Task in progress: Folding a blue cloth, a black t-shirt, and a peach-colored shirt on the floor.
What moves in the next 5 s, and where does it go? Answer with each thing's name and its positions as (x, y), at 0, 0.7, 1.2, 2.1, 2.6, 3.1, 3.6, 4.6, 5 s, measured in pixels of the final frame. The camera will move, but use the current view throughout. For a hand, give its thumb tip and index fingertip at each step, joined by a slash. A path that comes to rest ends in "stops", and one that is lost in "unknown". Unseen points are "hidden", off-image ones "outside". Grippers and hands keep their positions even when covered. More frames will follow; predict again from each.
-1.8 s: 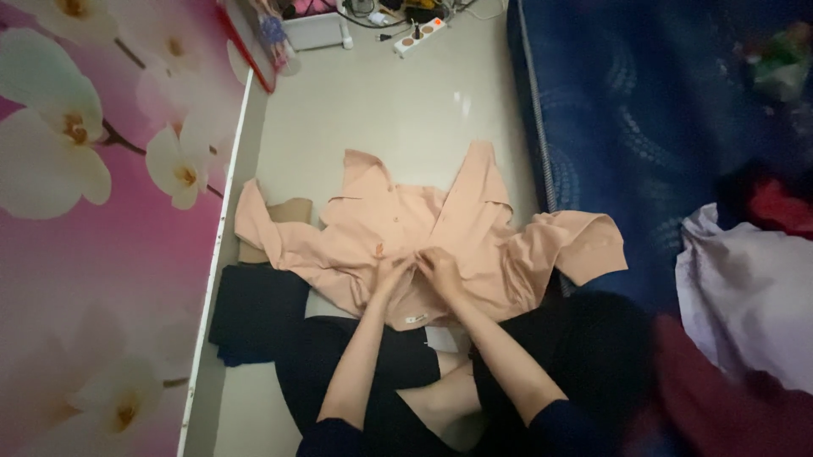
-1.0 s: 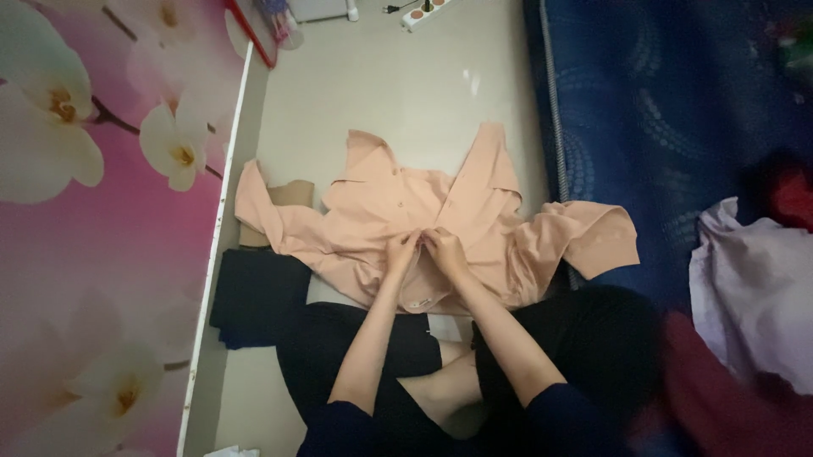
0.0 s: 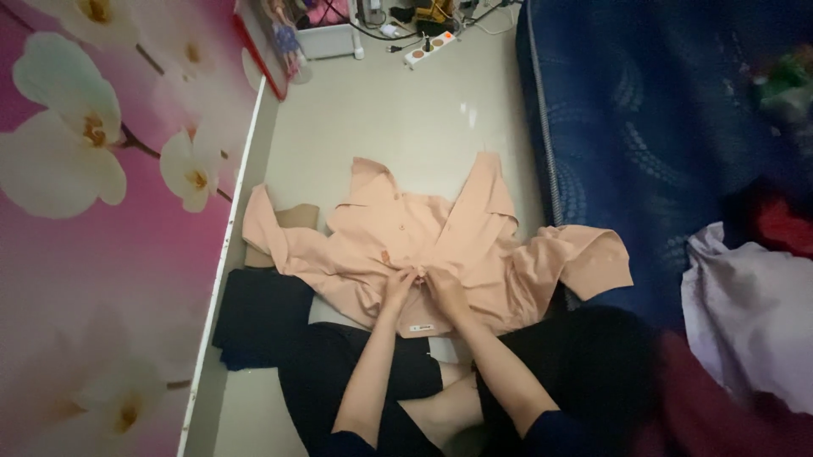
left hand: (417, 269)/(420, 270) (423, 273)/(426, 275) (426, 274)/(429, 275) (432, 290)/(428, 294) (426, 271)/(424, 267) (426, 277)/(420, 277) (418, 267)/(414, 261) (431, 271)/(429, 266) (429, 271)/(430, 265)
right hand: (425, 276)/(424, 270) (425, 285)/(427, 276) (429, 282)/(430, 268) (438, 269)/(439, 263) (436, 281)/(454, 280) (450, 277)/(457, 275) (449, 261)/(447, 260) (444, 263)/(443, 261) (435, 266)/(434, 260)

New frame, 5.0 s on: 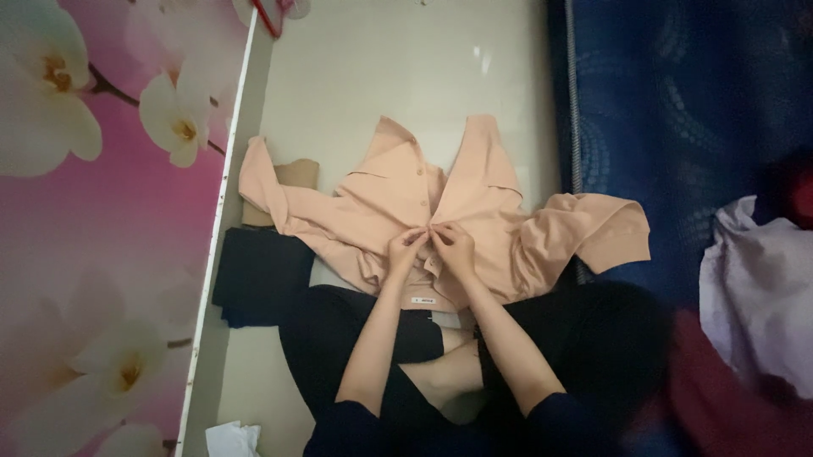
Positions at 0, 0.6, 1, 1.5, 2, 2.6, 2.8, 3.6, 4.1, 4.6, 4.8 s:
left hand: (426, 235)/(427, 228) (426, 236)/(427, 231) (424, 235)/(424, 229) (423, 235)/(418, 228) (426, 237)/(415, 236) (422, 237)/(416, 233) (422, 237)/(417, 233) (409, 231)/(419, 232) stops

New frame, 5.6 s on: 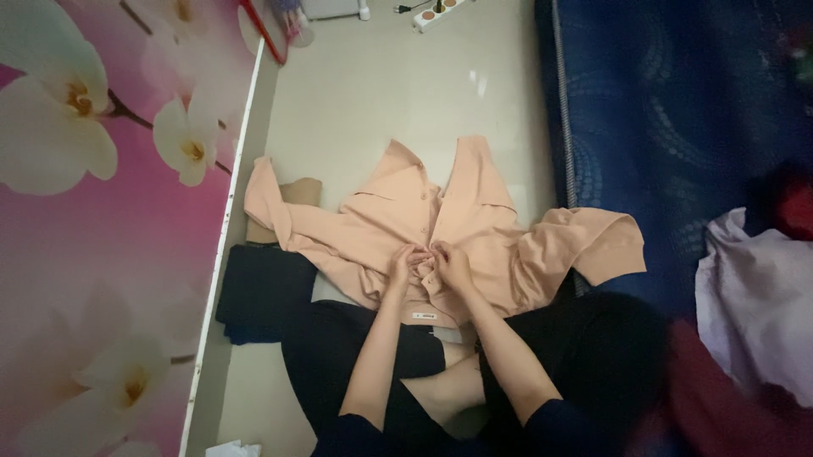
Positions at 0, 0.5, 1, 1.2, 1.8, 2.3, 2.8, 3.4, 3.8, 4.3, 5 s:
left hand: (410, 245)/(421, 246) (423, 247)/(425, 245) (423, 253)/(419, 254) (425, 253)/(419, 257) (418, 248)/(409, 249) (424, 259)/(419, 246) (423, 247)/(422, 244) (425, 250)/(425, 248) (426, 253)/(427, 249) stops
right hand: (435, 250)/(435, 243) (433, 254)/(440, 248) (428, 259)/(432, 261) (428, 251)/(437, 255) (447, 246)/(450, 245) (466, 239)/(470, 243) (446, 241)/(447, 238) (432, 252)/(431, 245) (437, 250)/(436, 244) (432, 256)/(433, 246) (430, 257)/(435, 248)

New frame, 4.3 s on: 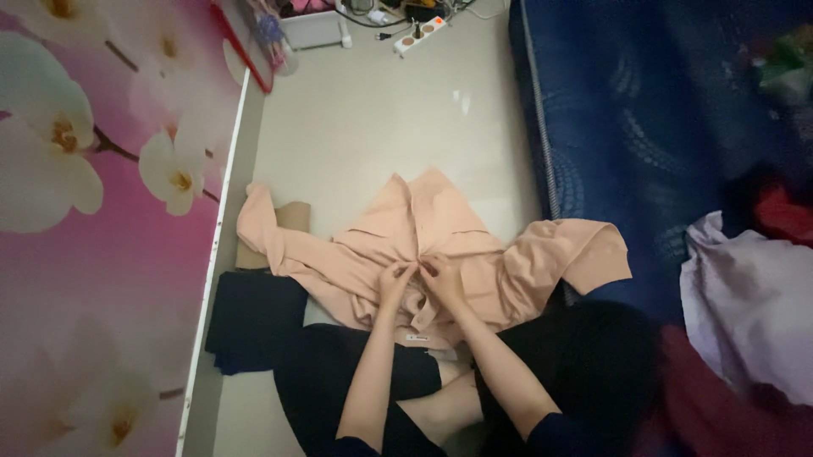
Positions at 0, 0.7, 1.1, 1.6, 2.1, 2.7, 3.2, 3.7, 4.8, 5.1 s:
right hand: (421, 266)/(422, 257) (420, 268)/(424, 259) (418, 264)/(425, 260) (422, 265)/(424, 259) (418, 270)/(422, 265) (428, 272)/(432, 268) (421, 277)/(429, 278) (433, 261)/(442, 258) (446, 250)/(444, 251) (430, 254)/(430, 252)

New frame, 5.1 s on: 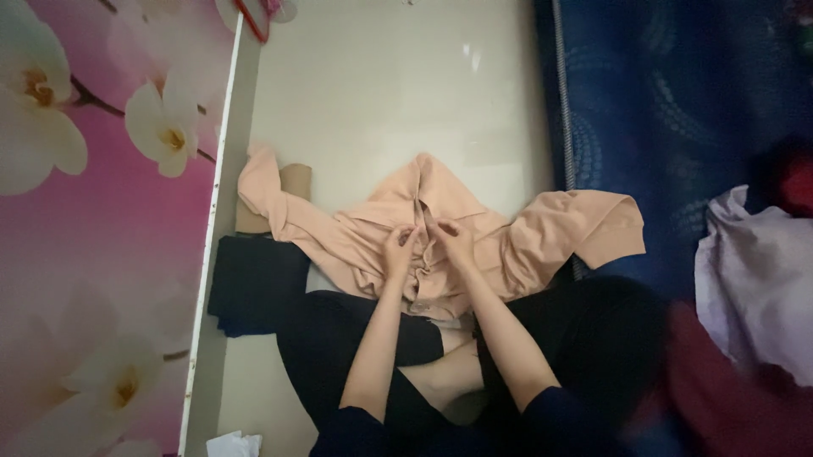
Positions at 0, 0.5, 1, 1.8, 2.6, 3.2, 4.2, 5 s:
left hand: (417, 230)/(416, 227) (417, 230)/(417, 225) (418, 229)/(417, 224) (412, 228)/(418, 226) (407, 225)/(421, 228) (395, 224)/(413, 230) (407, 227)/(418, 227) (429, 242)/(428, 216)
right hand: (433, 225)/(433, 222) (427, 230)/(426, 223) (426, 228)/(427, 222) (421, 230)/(428, 224) (430, 227)/(429, 220) (420, 235)/(420, 226) (429, 230)/(430, 225) (436, 226)/(438, 221)

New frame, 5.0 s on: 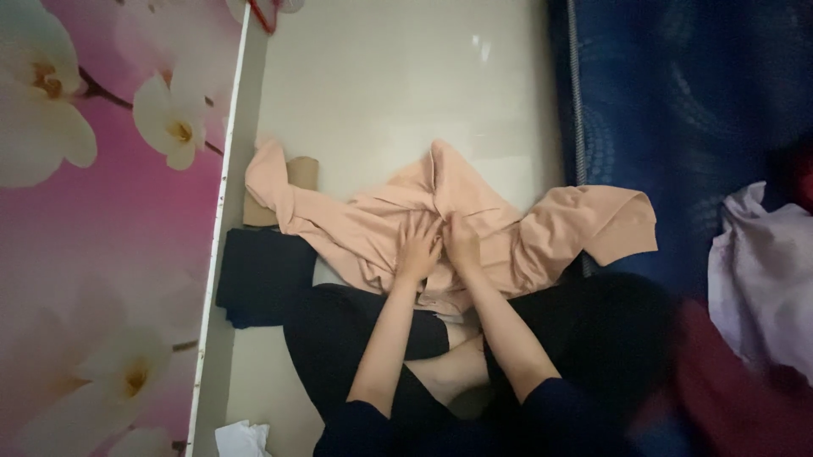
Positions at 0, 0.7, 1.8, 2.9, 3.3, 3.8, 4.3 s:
peach button-up shirt: (437, 230) (430, 223) (429, 213) (442, 217) (436, 171) (508, 170) (447, 226)
left hand: (440, 239)/(439, 214) (422, 226)/(415, 201) (394, 283)/(395, 265) (362, 219)/(351, 206) (330, 143)/(306, 123) (203, 31)/(204, 27) (264, 33)/(258, 17)
right hand: (446, 224)/(449, 218) (447, 226)/(449, 202) (472, 268)/(477, 267) (541, 183)/(540, 174) (584, 117)/(581, 120) outside (700, 39)/(702, 33)

